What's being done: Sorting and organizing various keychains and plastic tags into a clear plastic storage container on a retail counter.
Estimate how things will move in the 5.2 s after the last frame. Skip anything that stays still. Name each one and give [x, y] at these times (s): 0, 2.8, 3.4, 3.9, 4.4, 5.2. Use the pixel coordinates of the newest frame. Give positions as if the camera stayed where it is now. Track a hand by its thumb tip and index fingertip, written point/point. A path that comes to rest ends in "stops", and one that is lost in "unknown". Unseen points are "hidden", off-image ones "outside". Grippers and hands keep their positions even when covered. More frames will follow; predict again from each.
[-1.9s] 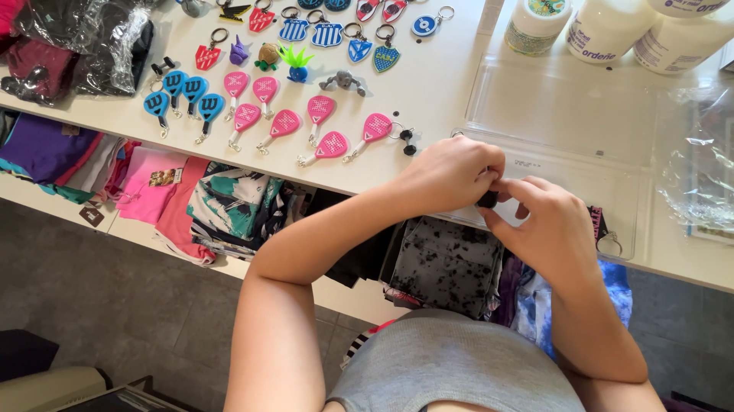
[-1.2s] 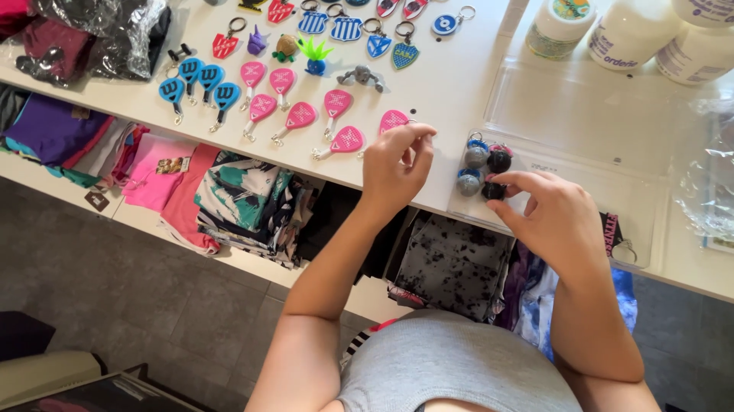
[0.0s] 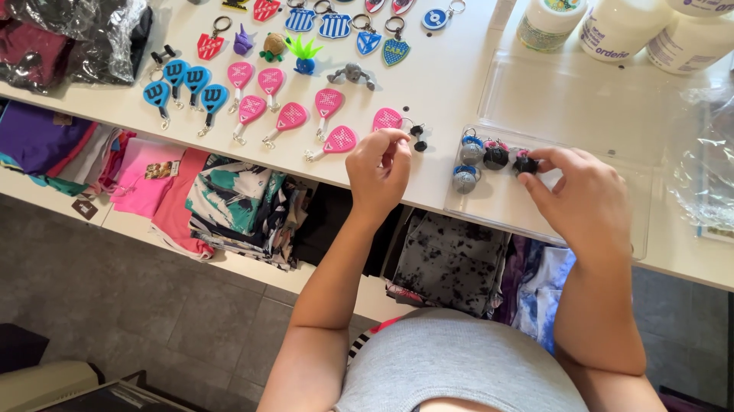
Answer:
gray kettlebell keychain with blue handle: hidden [420, 175] [484, 308] [504, 222] [491, 188] [485, 183]
left hand: [398, 144]/[410, 143] [424, 170]/[428, 160] [476, 297]/[481, 292] [479, 233]/[486, 212] [461, 214]/[467, 209] [429, 219]/[434, 219]
right hand: [527, 177]/[532, 160] [585, 268]/[578, 270] [489, 324]/[484, 310] [498, 240]/[515, 218] [486, 207]/[494, 184] [477, 201]/[496, 186]

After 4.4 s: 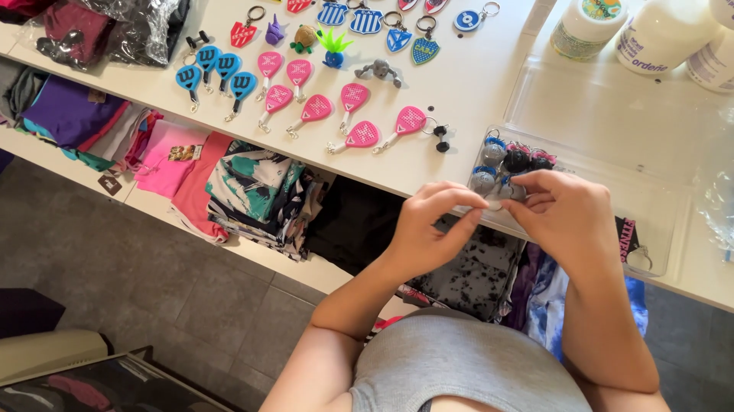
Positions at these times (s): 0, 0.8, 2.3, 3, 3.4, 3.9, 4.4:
black dumbbell keychain: [442, 138] [442, 138] [507, 214] [485, 203] [480, 204] [482, 209] [481, 212]
left hand: [479, 210]/[486, 207] [447, 214]/[452, 214] [492, 215]/[502, 213] [476, 204]/[483, 205] [469, 196]/[480, 204] [467, 208]/[471, 208] [439, 232]/[445, 229]
right hand: [504, 208]/[514, 185] [496, 201]/[516, 188] [595, 263]/[602, 257] [513, 210]/[515, 208] [495, 229]/[504, 221] [515, 211]/[515, 212] [496, 206]/[501, 205]

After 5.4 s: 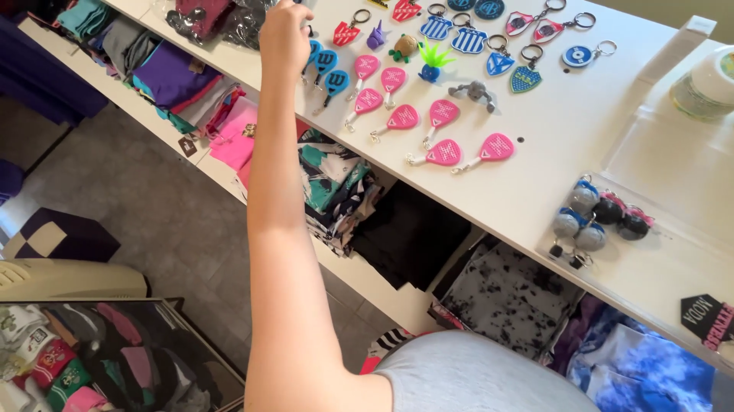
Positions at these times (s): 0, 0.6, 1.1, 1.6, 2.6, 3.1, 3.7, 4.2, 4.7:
black dumbbell keychain: [309, 31] [308, 11] [490, 51] [583, 331] [616, 278] [598, 279] [591, 277] [592, 265] [592, 265]
left hand: [301, 26]/[308, 16] [290, 17]/[305, 0] [464, 66]/[485, 44] [582, 334]/[576, 311] [556, 323]/[563, 302] [528, 294]/[537, 284] [586, 56]/[588, 51] [566, 51]/[593, 50] [597, 49]/[613, 47]

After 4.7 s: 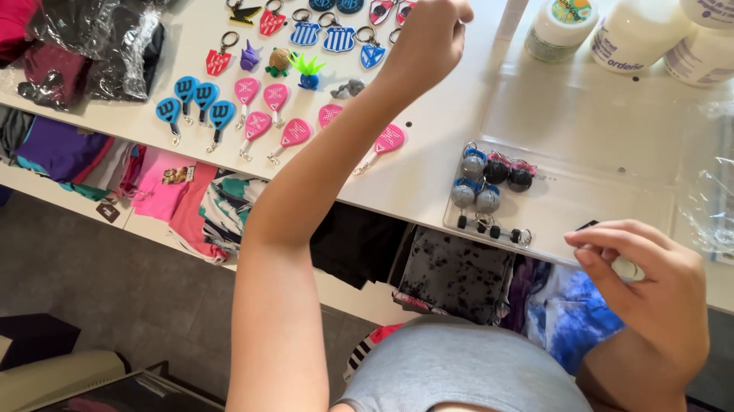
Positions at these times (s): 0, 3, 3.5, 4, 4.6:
red round weight plate keychain: hidden outside [288, 18] [418, 100] [574, 216]
left hand: [455, 24]/[470, 17] outside unknown

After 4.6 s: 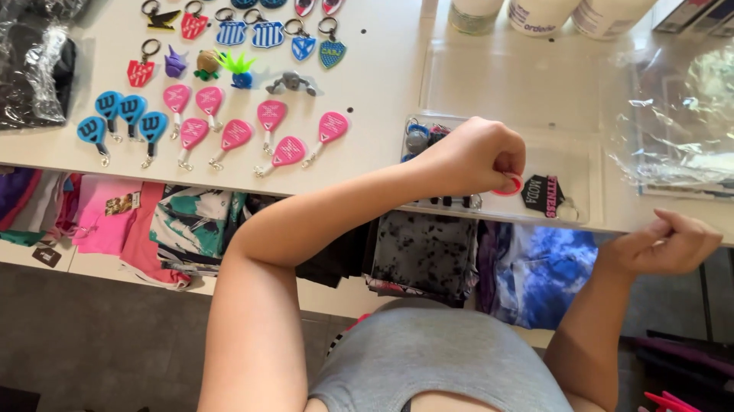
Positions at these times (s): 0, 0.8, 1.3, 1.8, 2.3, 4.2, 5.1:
red round weight plate keychain: [508, 184] [502, 198] [489, 199] [494, 202] [496, 203] [490, 198] [490, 198]
pink padel racket keychain: [288, 151] [288, 151] [288, 151] [288, 151] [288, 151] [288, 151] [538, 173]
left hand: [509, 187]/[510, 181] [492, 179]/[513, 181] [474, 172]/[500, 181] [484, 173]/[516, 188] [488, 195]/[504, 188] [258, 176]/[252, 175] [494, 161]/[482, 164]
right hand: [675, 225]/[657, 212] [665, 224]/[652, 211] [663, 225]/[649, 213] [661, 228]/[646, 216] [663, 230]/[647, 217] [652, 226]/[641, 215] [648, 232]/[632, 220]

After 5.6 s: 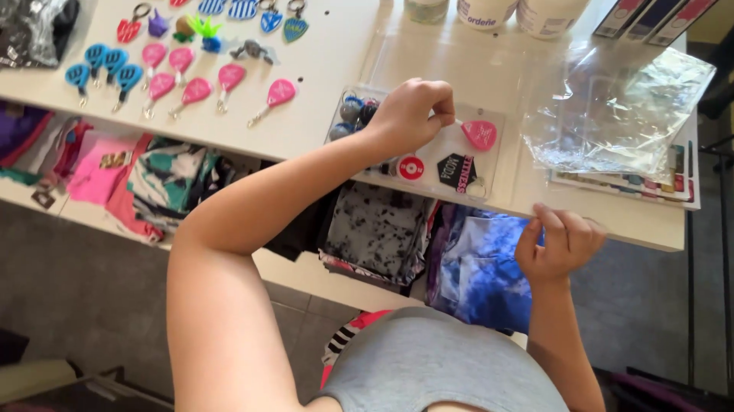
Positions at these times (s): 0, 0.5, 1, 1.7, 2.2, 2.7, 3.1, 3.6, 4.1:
pink padel racket keychain: [280, 93] [280, 93] [280, 93] [280, 93] [280, 93] [280, 93] [255, 98] hidden hidden
left hand: [444, 116]/[446, 121] [450, 115]/[441, 120] [429, 103]/[411, 108] [194, 190]/[194, 183] [176, 169]/[174, 161] [265, 117]/[259, 111] [222, 73]/[229, 72] [467, 100]/[481, 113] [485, 122]/[527, 105]
right hand: [540, 220]/[537, 204] [542, 219]/[536, 206] [538, 226]/[534, 212] [494, 177]/[491, 174] unknown

